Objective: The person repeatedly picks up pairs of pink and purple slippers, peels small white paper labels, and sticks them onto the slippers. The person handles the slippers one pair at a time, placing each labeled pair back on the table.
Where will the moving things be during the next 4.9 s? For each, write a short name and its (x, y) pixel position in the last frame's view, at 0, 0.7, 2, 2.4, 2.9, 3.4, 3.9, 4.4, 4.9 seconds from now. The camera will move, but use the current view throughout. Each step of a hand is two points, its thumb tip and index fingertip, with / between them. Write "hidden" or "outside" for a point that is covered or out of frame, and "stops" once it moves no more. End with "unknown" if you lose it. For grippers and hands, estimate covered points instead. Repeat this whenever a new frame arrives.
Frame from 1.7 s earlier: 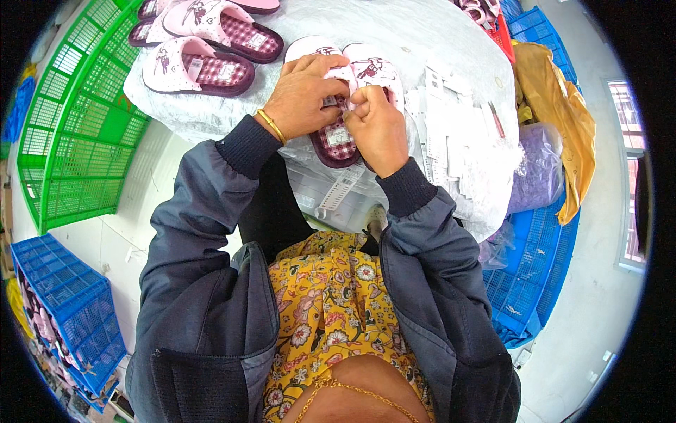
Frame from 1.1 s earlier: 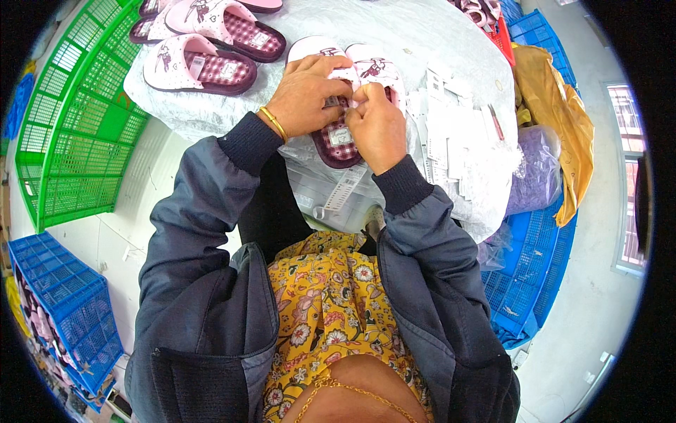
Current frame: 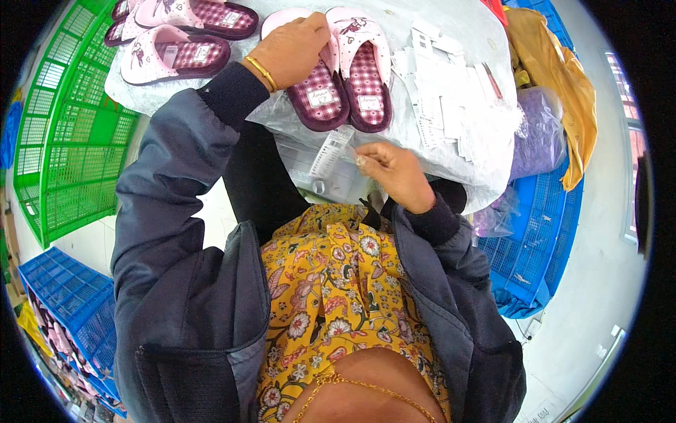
pink slipper with plaid insole (left foot): (311, 76) (315, 78) (326, 51) stops
bunch of white tags on a string: (331, 153) (334, 158) (356, 105) (355, 106) (355, 100) (361, 115) stops
left hand: (312, 48)/(322, 38) (314, 51)/(321, 45) (332, 79)/(340, 80) (327, 87)/(337, 84) (367, 59)/(372, 61) (361, 81)/(363, 77) (370, 84)/(367, 79) (365, 81)/(365, 76) (359, 82)/(360, 77)
right hand: (356, 162)/(360, 153) (361, 159)/(365, 150) (386, 102)/(389, 91) (383, 97)/(387, 91) (380, 93)/(389, 87) (381, 85)/(376, 89) (385, 81)/(376, 85) (377, 85)/(369, 86) (368, 92)/(365, 92)

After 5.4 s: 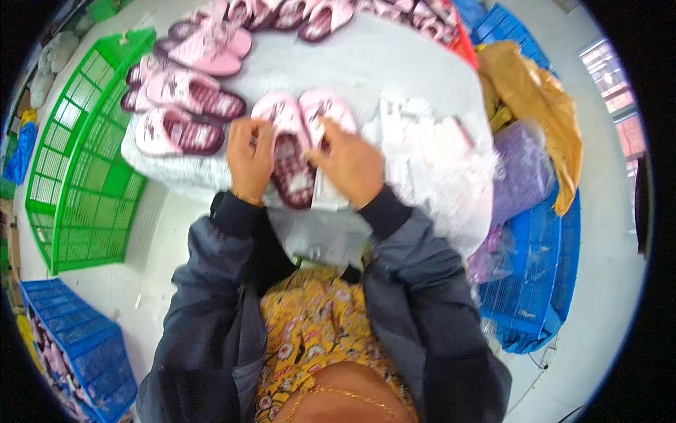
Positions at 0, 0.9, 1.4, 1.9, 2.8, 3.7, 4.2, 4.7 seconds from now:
pink slipper with plaid insole (left foot): (296, 11) (296, 11) (296, 11) (309, 21) (296, 141) stops
pink slipper with plaid insole (right foot): (326, 19) (326, 19) (323, 20) (345, 19) (349, 142) stops
pale pink paper tag: hidden hidden hidden hidden hidden (412, 132) (420, 135) (421, 165)
left hand: (271, 129)/(268, 127) (255, 133)/(257, 133) (264, 142)/(264, 142) (266, 147)/(266, 145) (254, 126)/(252, 123) (252, 124)/(250, 122) (241, 123)/(242, 121) (384, 153)/(385, 140)
right hand: (312, 153)/(327, 122) (466, 13)/(468, 12) (320, 29)/(322, 11) (325, 16)/(330, 17) (398, 160)/(402, 152) (417, 134)/(423, 120) (426, 118)/(429, 119) (436, 141)/(440, 139)

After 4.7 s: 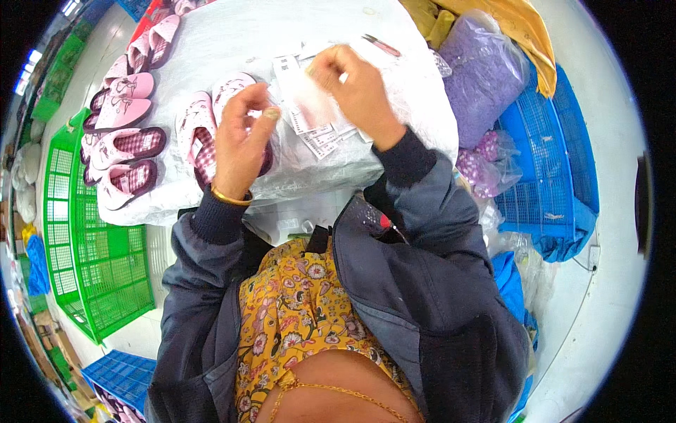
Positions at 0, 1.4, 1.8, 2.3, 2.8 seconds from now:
pale pink paper tag: (313, 102) (378, 102) (375, 102) (384, 144) (384, 143)
thin clear tag string: hidden hidden (348, 220) (392, 170) (388, 171)
left hand: (263, 112)/(261, 100) (377, 79)/(376, 86) (376, 80)/(375, 86) (379, 129)/(379, 128) (379, 139)/(379, 135)
right hand: (312, 70)/(321, 65) (363, 139)/(365, 131) (350, 216)/(357, 205) (396, 133)/(404, 119) (393, 137)/(398, 127)

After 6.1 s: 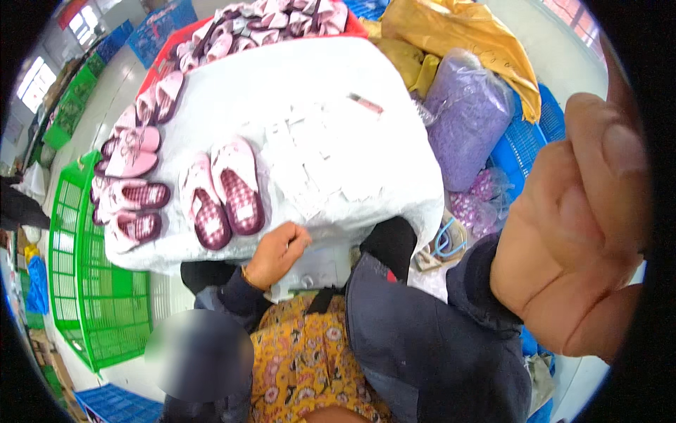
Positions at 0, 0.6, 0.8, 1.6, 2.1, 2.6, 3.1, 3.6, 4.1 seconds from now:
white barcode tag: hidden hidden hidden hidden hidden hidden (290, 204) (284, 190) (296, 242)
thin clear tag string: hidden hidden (306, 243) (299, 227) (304, 223) (327, 220) (334, 209) (324, 223) (306, 218)
left hand: (305, 240)/(302, 241) (304, 244)/(300, 244) (299, 236)/(300, 238) (283, 216)/(290, 219) (292, 222)/(292, 215) (284, 199)/(289, 187) (278, 194)/(282, 187) (277, 214)/(279, 205) (292, 260)/(282, 238)
right hand: (604, 269)/(632, 207) (563, 246)/(590, 160) (500, 259)/(517, 180) (314, 206)/(314, 190) (309, 231)/(310, 222) (327, 222)/(326, 214) (336, 211)/(334, 206) (326, 214)/(324, 212) (305, 214)/(305, 213)

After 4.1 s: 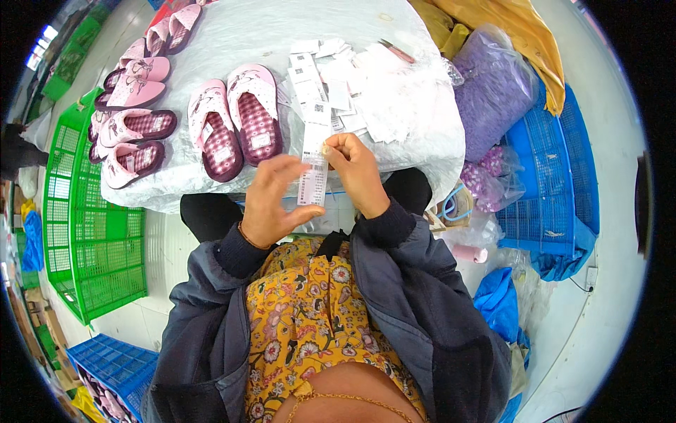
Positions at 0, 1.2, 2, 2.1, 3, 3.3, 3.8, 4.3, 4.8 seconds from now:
white barcode tag: (313, 178) (301, 185) (309, 184) (304, 190) (333, 179) (340, 179) (332, 179) (328, 179) (333, 148)
white paper label: hidden hidden hidden hidden (335, 95) (331, 92) (327, 87) (330, 84) (345, 109)
thin clear tag string: (325, 153) (316, 166) (319, 173) (314, 177) hidden hidden hidden hidden hidden
left hand: (309, 195)/(302, 169) (300, 170)/(298, 165) (311, 181)/(307, 175) (306, 176)/(306, 176) (334, 91)/(328, 71) (331, 88)/(324, 76) (325, 75)/(317, 71) (319, 68)/(312, 67) (333, 112)/(327, 107)
right hand: (325, 149)/(325, 148) (326, 167)/(326, 157) (320, 176)/(320, 166) (318, 180)/(318, 169) (346, 167)/(346, 156) (356, 166)/(357, 154) (349, 169)/(350, 159) (345, 171)/(347, 161) (347, 123)/(359, 103)

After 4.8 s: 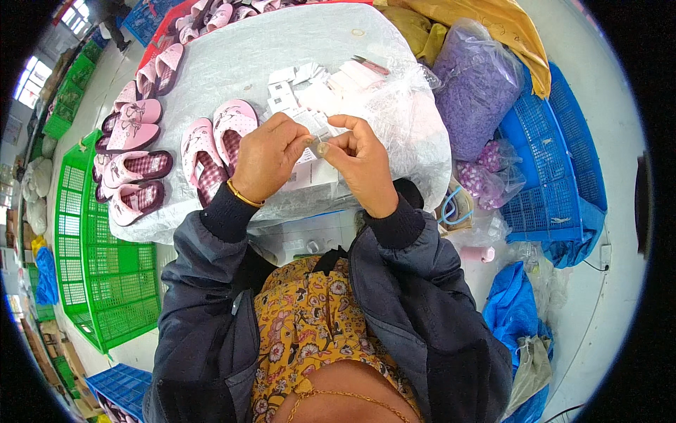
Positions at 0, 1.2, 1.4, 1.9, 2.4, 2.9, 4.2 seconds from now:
white barcode tag: (314, 173) (310, 192) (309, 207) (302, 203) (308, 203) (341, 218) (308, 180)
white paper label: (319, 135) (314, 165) (312, 187) (303, 199) (302, 196) (326, 201) (310, 176)
small white size label: hidden hidden hidden hidden (284, 75) (291, 79) (314, 143)
thin clear tag string: hidden (321, 164) (319, 176) (305, 181) hidden hidden hidden
left hand: (307, 140)/(301, 136) (306, 162)/(305, 163) (309, 175)/(311, 175) (298, 180)/(296, 181) (278, 82)/(273, 74) (281, 83)/(274, 84) (298, 150)/(299, 141)
right hand: (322, 148)/(332, 127) (324, 170)/(324, 159) (318, 185)/(321, 178) (309, 190)/(311, 181) (318, 187)/(320, 187) (335, 188)/(336, 189) (313, 158)/(319, 137)

